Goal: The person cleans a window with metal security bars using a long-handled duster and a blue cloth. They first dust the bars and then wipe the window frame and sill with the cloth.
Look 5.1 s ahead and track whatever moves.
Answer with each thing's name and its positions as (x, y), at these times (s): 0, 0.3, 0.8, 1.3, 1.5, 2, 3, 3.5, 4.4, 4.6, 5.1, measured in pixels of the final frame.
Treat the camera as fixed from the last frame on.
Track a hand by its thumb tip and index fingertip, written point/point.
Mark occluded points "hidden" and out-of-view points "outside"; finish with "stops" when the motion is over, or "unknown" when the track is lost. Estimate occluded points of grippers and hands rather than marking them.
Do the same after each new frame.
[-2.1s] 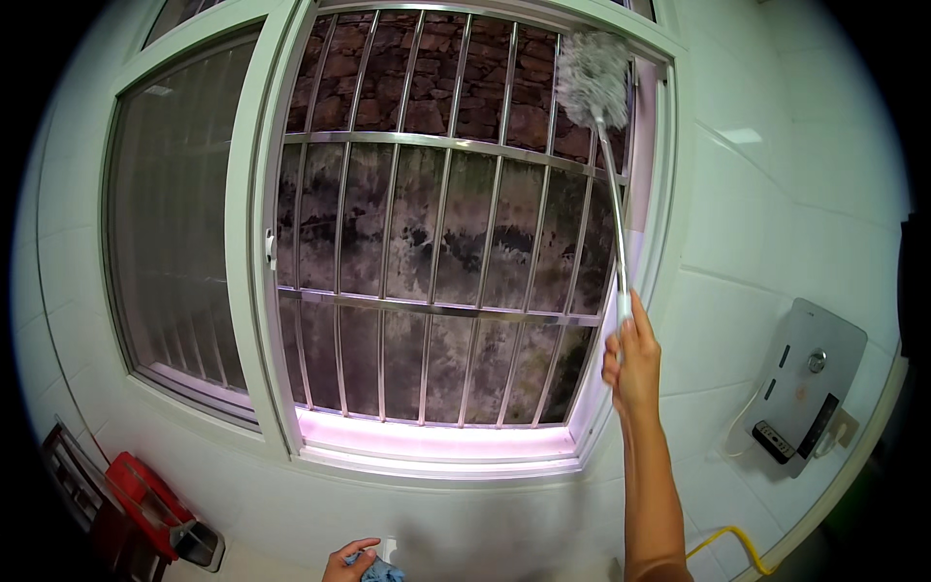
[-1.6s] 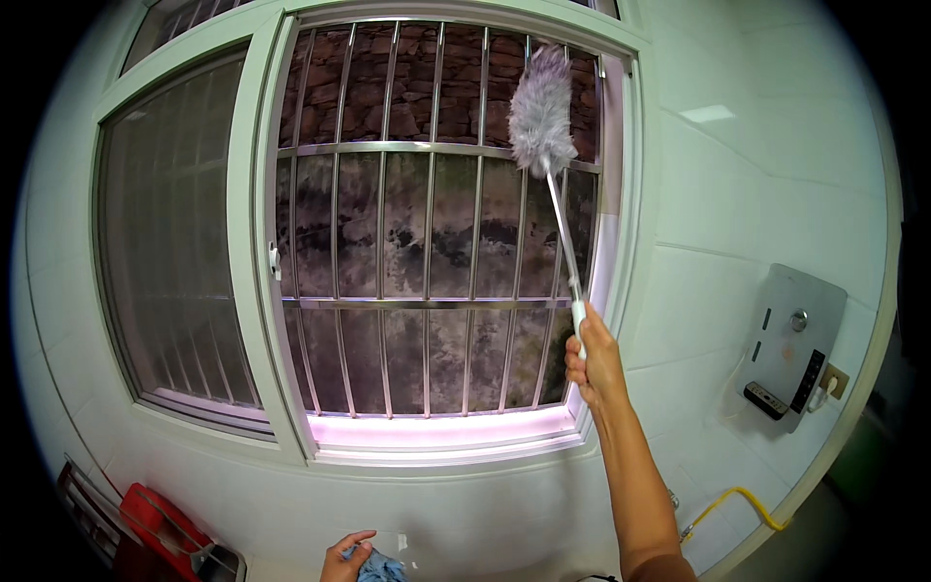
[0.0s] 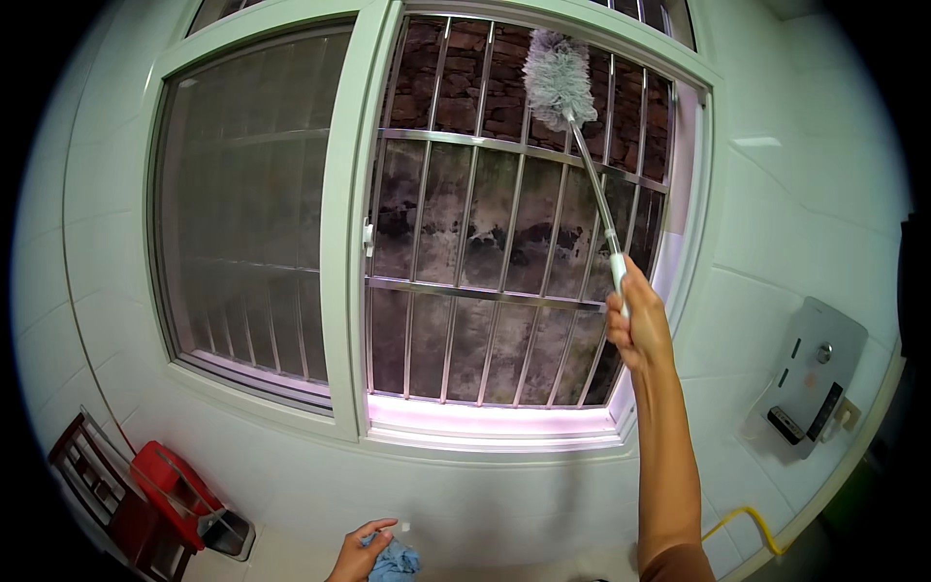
long-handled grey fluffy duster: (569, 111) (551, 192) (496, 105) (464, 198) (465, 179) (556, 257) (614, 359) (623, 344) (580, 341) (601, 345) (589, 396)
blue cloth: (393, 562) (379, 568) (376, 569) (372, 574) (384, 575) (417, 570) (439, 573) (426, 574) (405, 572) (416, 572) (408, 574)
left hand: (390, 533)/(395, 520) (378, 535)/(384, 530) (374, 537)/(381, 531) (367, 541)/(374, 534) (379, 541)/(385, 533) (416, 535)/(420, 529) (440, 541)/(443, 533) (429, 543)/(435, 536) (407, 542)/(413, 534) stops
right hand: (629, 284)/(623, 265) (599, 351)/(595, 333) (557, 296)/(553, 272) (518, 399)/(515, 374) (508, 405)/(505, 376) (589, 470)/(590, 441) (636, 511)/(640, 495) (650, 520)/(655, 501) (622, 522)/(623, 504) (641, 539)/(643, 521) (611, 573)/(615, 558)

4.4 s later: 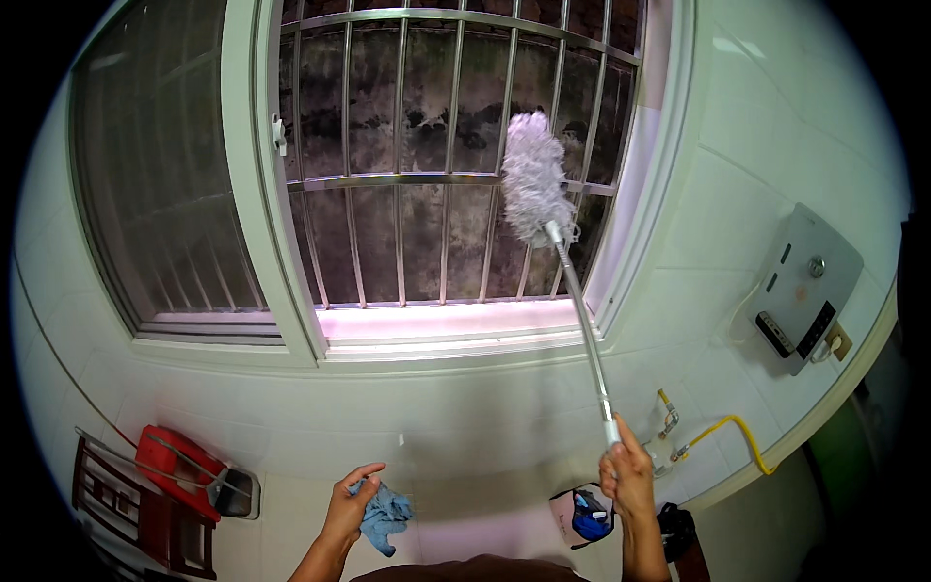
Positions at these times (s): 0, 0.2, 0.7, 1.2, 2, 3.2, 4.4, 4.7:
long-handled grey fluffy duster: (550, 224) (576, 229) (566, 289) (478, 314) (431, 323) (557, 313) (542, 318) (515, 313)
blue cloth: (384, 515) (395, 513) (388, 516) (385, 521) (393, 519) (436, 520) (499, 473) (474, 412)
left hand: (380, 479)/(386, 469) (389, 477)/(395, 468) (382, 479)/(390, 471) (379, 486)/(384, 476) (387, 484)/(392, 474) (436, 486)/(441, 478) (507, 463)/(509, 410) (477, 386)/(482, 372)
right hand: (613, 444)/(613, 420) (636, 463)/(636, 439) (604, 495)/(608, 476) (568, 529)/(568, 504) (574, 527)/(566, 504) (627, 507)/(624, 486) (566, 451)/(552, 436) (466, 432)/(473, 397)

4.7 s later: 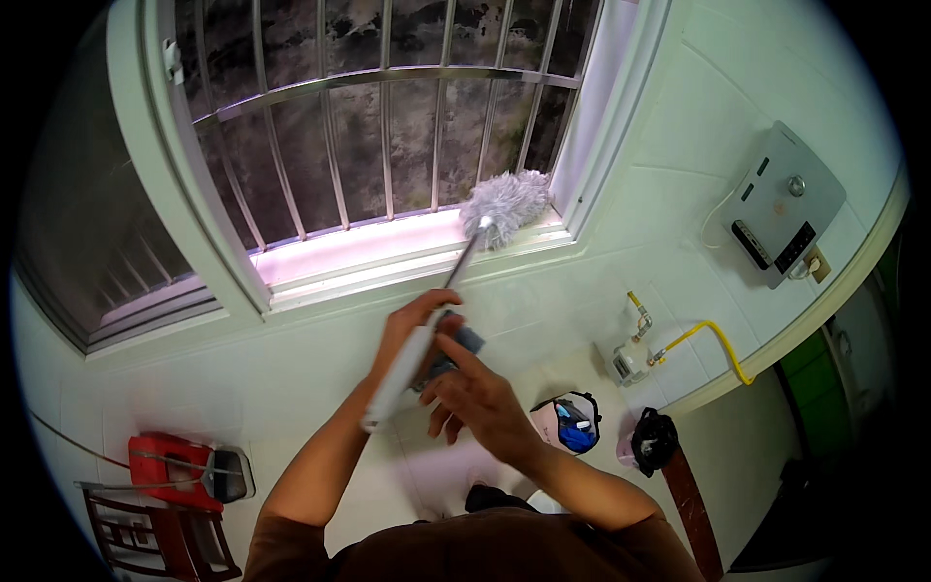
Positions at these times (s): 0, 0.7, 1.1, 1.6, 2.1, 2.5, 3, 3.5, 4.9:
long-handled grey fluffy duster: (487, 221) (501, 191) (477, 164) (478, 159) (459, 150) (455, 152) (444, 188) (411, 171) (375, 145)
blue cloth: (452, 351) (385, 317) (397, 253) (344, 276) (314, 278) (364, 266) (329, 302) (277, 380) (212, 364)
left hand: (452, 318)/(455, 299) (334, 272)/(333, 285) (379, 234)/(360, 240) (302, 260)/(303, 258) (286, 273)/(285, 267) (338, 254)/(330, 261) (317, 293)/(315, 293) (238, 371)/(245, 371) (153, 333)/(162, 315)
right hand: (449, 381)/(450, 333) (496, 232)/(495, 215) (471, 206)/(470, 194) (476, 205)/(475, 189) (459, 193)/(457, 176) (454, 192)/(456, 179) (472, 217)/(469, 205) (430, 217)/(431, 203) (405, 183)/(394, 178)

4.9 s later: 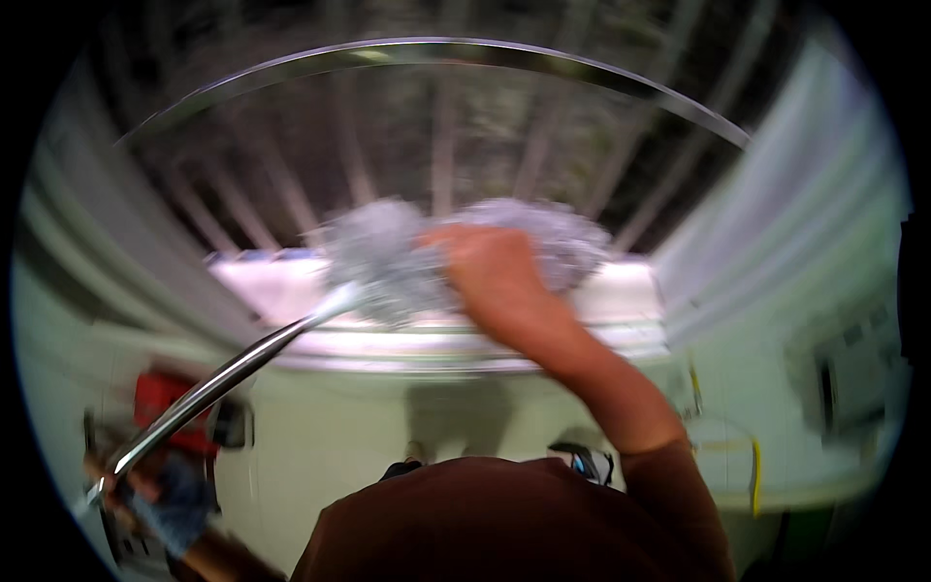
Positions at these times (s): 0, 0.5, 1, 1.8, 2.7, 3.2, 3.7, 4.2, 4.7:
long-handled grey fluffy duster: (371, 279) (507, 353) (600, 489) (680, 527) (606, 450) (599, 420) (600, 426) (600, 426) hidden
blue cloth: (172, 499) (236, 457) (318, 401) (527, 491) (504, 497) (499, 483) (543, 469) (518, 404) (375, 59)
right hand: (459, 262)/(444, 245) (488, 365)/(505, 361) (580, 514)/(593, 502) (692, 534)/(690, 534) (588, 458)/(587, 459) (572, 443)/(573, 439) (578, 452)/(580, 439) (505, 426)/(519, 392) outside

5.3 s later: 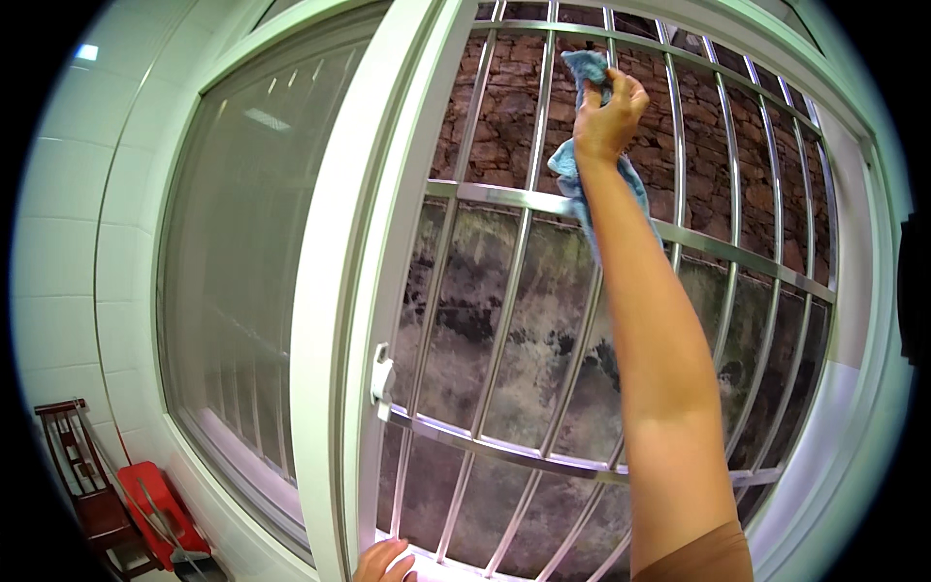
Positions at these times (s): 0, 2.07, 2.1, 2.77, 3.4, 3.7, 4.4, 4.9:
blue cloth: (585, 145) (519, 195) (521, 202) (513, 254) (507, 186) (509, 162) (483, 114) (435, 197)
left hand: (411, 572)/(411, 554) (363, 537)/(352, 521) (363, 538)/(352, 522) (361, 541)/(348, 525) (359, 547)/(348, 531) (363, 551)/(352, 536) (365, 549)/(354, 534) (358, 541)/(346, 523)
right hand: (587, 87)/(607, 77) (578, 97)/(580, 99) (576, 106)/(578, 109) (512, 195)/(538, 149) (534, 121)/(573, 94) (549, 102)/(575, 90) (504, 75)/(522, 65) (463, 144)/(481, 138)

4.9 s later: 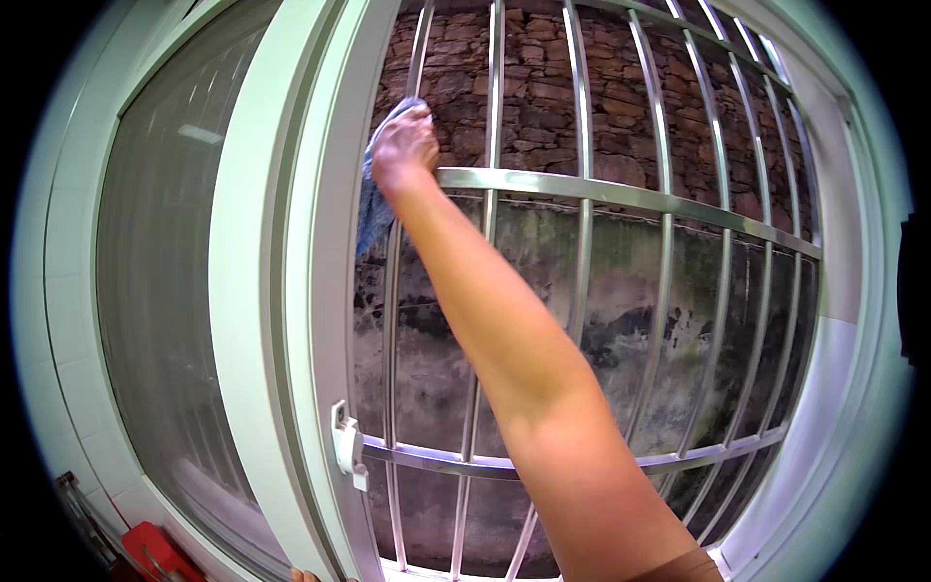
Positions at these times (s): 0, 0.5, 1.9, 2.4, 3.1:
blue cloth: (377, 189) (435, 227) (630, 111) (631, 166) (703, 110)
left hand: outside/(352, 580) outside/(351, 573) outside/(340, 577) outside/(337, 574) outside/(332, 572)
right hand: (404, 123)/(425, 114) (465, 162)/(458, 149) (633, 65)/(645, 67) (641, 154)/(661, 146) (695, 71)/(707, 76)

